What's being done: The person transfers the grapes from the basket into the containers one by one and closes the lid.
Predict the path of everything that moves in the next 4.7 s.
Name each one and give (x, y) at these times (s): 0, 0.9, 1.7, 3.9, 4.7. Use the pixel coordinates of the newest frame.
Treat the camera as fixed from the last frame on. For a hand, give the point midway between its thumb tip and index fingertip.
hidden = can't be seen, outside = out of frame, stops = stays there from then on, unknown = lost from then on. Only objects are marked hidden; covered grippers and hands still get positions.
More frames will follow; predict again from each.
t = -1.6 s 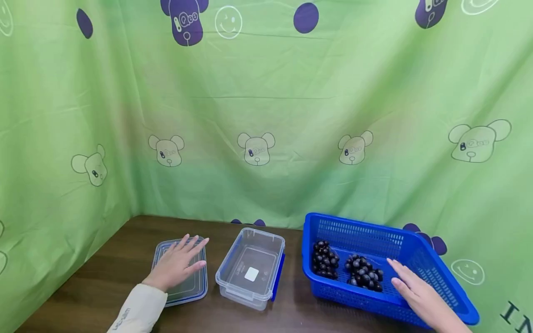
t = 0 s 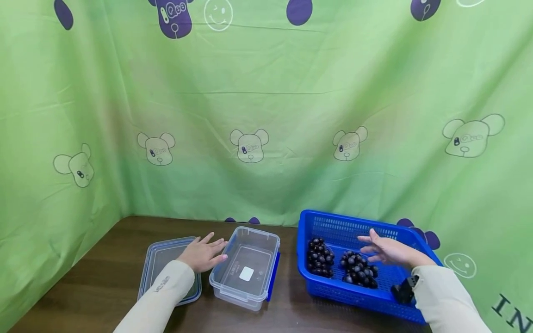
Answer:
right hand: (378, 234) (381, 239) (385, 249) (373, 265) (367, 267)

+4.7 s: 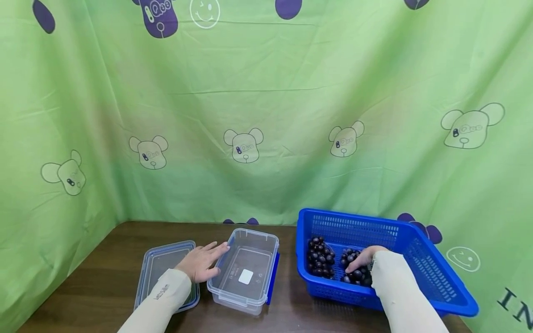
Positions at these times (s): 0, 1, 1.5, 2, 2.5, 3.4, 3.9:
bunch of dark grapes: (356, 268) (355, 268) (357, 258) (358, 247) (351, 241) (340, 236) (324, 232)

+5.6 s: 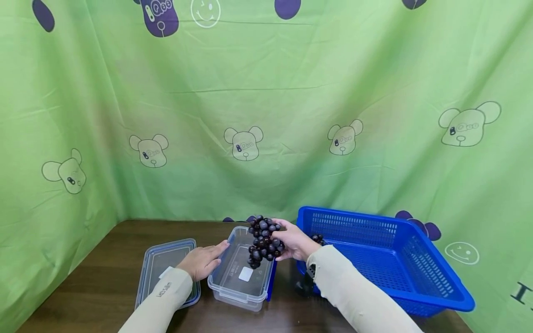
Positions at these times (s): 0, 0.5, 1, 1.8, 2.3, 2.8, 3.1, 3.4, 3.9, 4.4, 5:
bunch of dark grapes: (264, 240) (246, 249) (238, 261) (238, 270) stops
right hand: (284, 230) (268, 240) (259, 250) (255, 259) (270, 243) (315, 226) (337, 226) (353, 227) (354, 227) (342, 247) (334, 251)

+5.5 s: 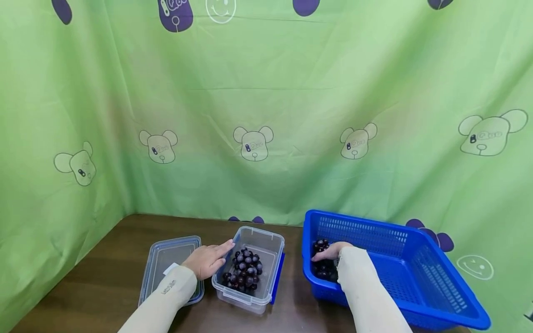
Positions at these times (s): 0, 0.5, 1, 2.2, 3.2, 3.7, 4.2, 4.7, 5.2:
bunch of dark grapes: (323, 260) (324, 260) (323, 258) (327, 250) (334, 241) (327, 236) (311, 232) (295, 227) (275, 233)
right hand: (336, 257) (338, 263) (338, 265) (342, 243) (354, 233) (346, 227) (330, 222) (317, 218) (297, 225)

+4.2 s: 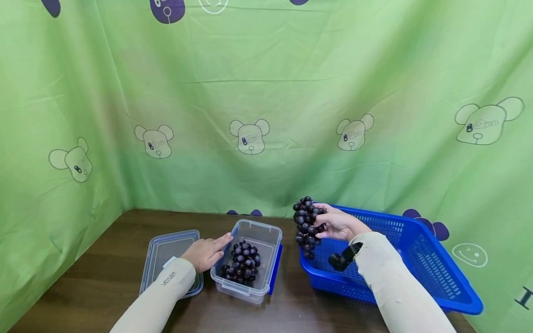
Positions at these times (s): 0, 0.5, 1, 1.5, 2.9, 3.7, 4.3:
bunch of dark grapes: (307, 225) (292, 220) (272, 226) (264, 237) (258, 255) stops
left hand: (242, 244) (242, 244) (241, 244) (241, 244) (242, 244) (241, 244) (224, 238)
right hand: (327, 215) (314, 211) (294, 218) (285, 234) (277, 250) (281, 255) (272, 236)

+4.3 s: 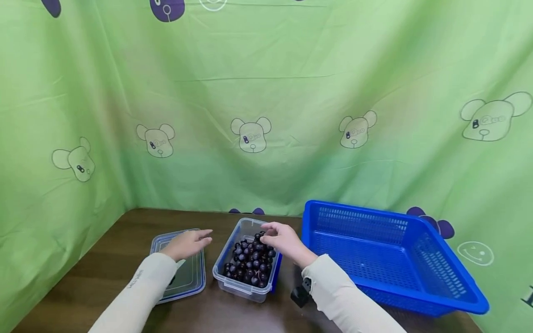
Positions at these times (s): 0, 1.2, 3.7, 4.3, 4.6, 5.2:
clear plastic lid with blue trim: (178, 265) (178, 265) (169, 260) (179, 247) (200, 244) (231, 231)
left hand: (226, 237) (158, 266) (146, 274) (161, 262) (182, 254) (215, 238)
right hand: (274, 235) (218, 258) (205, 267) (218, 257) (238, 253) (270, 239)

